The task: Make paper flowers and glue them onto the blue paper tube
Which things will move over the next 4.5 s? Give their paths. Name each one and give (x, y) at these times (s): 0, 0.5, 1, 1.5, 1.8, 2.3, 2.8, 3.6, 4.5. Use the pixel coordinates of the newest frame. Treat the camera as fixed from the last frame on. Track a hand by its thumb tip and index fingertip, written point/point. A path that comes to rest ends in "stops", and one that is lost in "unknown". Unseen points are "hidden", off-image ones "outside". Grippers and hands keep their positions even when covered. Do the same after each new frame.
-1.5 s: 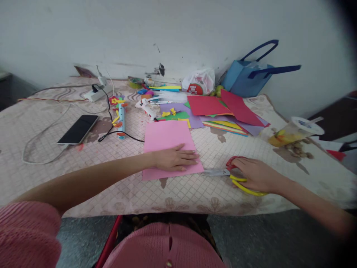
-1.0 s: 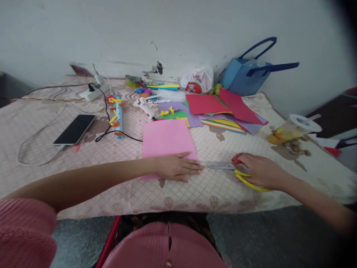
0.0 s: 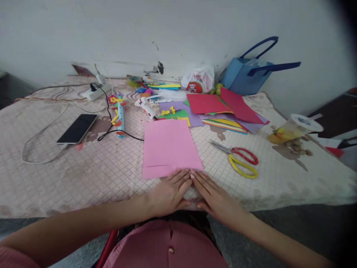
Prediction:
red and yellow handled scissors: (235, 156) (235, 156) (235, 154) (241, 154) (235, 166) (230, 172) stops
left hand: (193, 204)/(195, 179) (142, 205)/(148, 184) (179, 163)/(183, 160) (193, 168)/(189, 164) (193, 166)/(191, 164) (192, 163)/(190, 165) (193, 169)/(205, 168) (191, 170)/(204, 166) unknown
right hand: (199, 200)/(191, 178) (198, 196)/(192, 176) (236, 161)/(242, 155) (240, 159)/(245, 156) (236, 179)/(231, 160) (233, 181)/(228, 169) (233, 181)/(228, 169) (234, 180)/(230, 170) (233, 180)/(231, 171)

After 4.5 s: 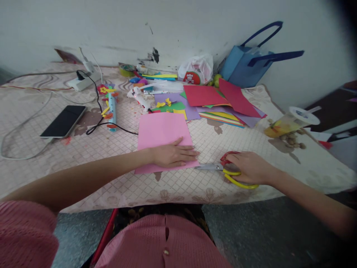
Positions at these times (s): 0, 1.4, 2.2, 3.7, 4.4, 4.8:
red and yellow handled scissors: (225, 167) (222, 168) (221, 168) (217, 169) (214, 169) (212, 169)
right hand: (228, 174)/(227, 165) (227, 174)/(225, 165) (227, 173)/(226, 165) (223, 173)/(222, 165) (221, 173)/(220, 166) (220, 174)/(217, 165)

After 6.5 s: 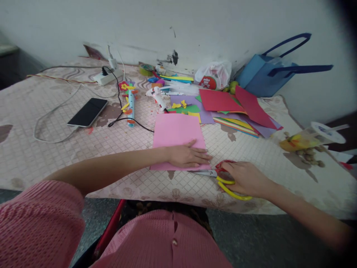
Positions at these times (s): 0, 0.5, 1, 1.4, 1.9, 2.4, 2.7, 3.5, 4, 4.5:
red and yellow handled scissors: (219, 175) (220, 176) (220, 176) (216, 176) (218, 175) (216, 175) (217, 174) (215, 175) (214, 175) (211, 174)
left hand: (199, 167)/(212, 165) (199, 167)/(212, 165) (185, 163)/(201, 162) (179, 165)/(194, 163) stops
right hand: (223, 182)/(225, 173) (225, 184)/(225, 174) (224, 184)/(225, 174) (221, 184)/(222, 174) (222, 183)/(222, 173) (220, 182)/(220, 172) (221, 180)/(221, 172) (220, 181)/(218, 171) (219, 180)/(218, 170) (214, 181)/(215, 170)

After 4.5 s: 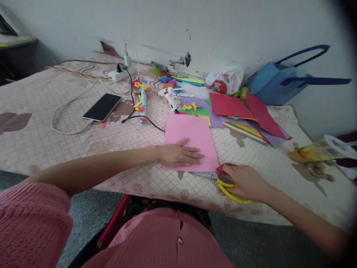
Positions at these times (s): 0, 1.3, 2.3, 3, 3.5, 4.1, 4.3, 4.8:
red and yellow handled scissors: (219, 178) (217, 177) (215, 178) (211, 177) (208, 176) stops
left hand: (190, 165)/(204, 165) (190, 166)/(204, 166) (190, 166)/(204, 166) (190, 166)/(203, 166) (190, 166)/(204, 166) (186, 161)/(200, 160) (173, 162)/(188, 161) (170, 164)/(185, 163)
right hand: (222, 186)/(223, 174) (221, 184)/(221, 175) (219, 184)/(219, 175) (215, 184)/(216, 174) (211, 184)/(211, 173) stops

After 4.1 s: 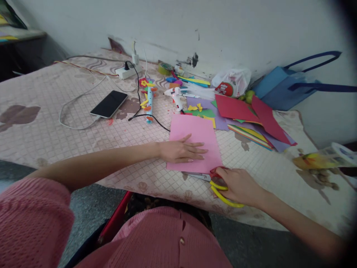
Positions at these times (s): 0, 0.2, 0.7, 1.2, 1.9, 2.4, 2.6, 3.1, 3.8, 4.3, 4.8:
red and yellow handled scissors: (213, 179) (213, 179) (211, 179) (209, 178) (206, 178) (205, 178) (203, 177) (202, 177) (199, 176) stops
left hand: (192, 161)/(206, 161) (179, 162)/(193, 162) (176, 164)/(191, 163) stops
right hand: (216, 187)/(217, 177) (215, 187)/(216, 176) (214, 186)/(215, 175) (213, 184)/(214, 175) (209, 185)/(209, 174) (210, 184)/(209, 174) (206, 185)/(207, 173) (204, 184)/(206, 172) (202, 183)/(203, 172) stops

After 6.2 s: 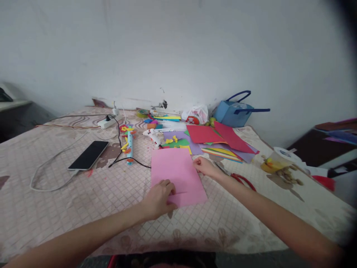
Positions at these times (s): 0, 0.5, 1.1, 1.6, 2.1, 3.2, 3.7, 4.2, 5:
red and yellow handled scissors: (237, 179) (237, 179) (237, 179) (234, 180) (236, 178) (203, 153) stops
pink paper sheet: (176, 173) (186, 160) (207, 134) (201, 140) stops
pink paper strip: (181, 199) (181, 188) (175, 170) (170, 176) (168, 178) (178, 164) (178, 162) (177, 161) (185, 159)
left hand: (174, 207)/(174, 196) (176, 190)/(176, 191) (179, 166)/(173, 170) (176, 171)/(168, 174) (172, 177)/(168, 178) (168, 168)/(164, 169) (161, 148)/(161, 150) (169, 169)/(171, 160) (172, 173)/(174, 171)
right hand: (193, 165)/(193, 165) (200, 152)/(201, 154) (223, 127)/(224, 126) (232, 179)/(238, 177) (236, 180)/(237, 174) (191, 164)/(193, 165) (188, 170)/(185, 167) (184, 169)/(177, 159) (195, 156)/(195, 147)

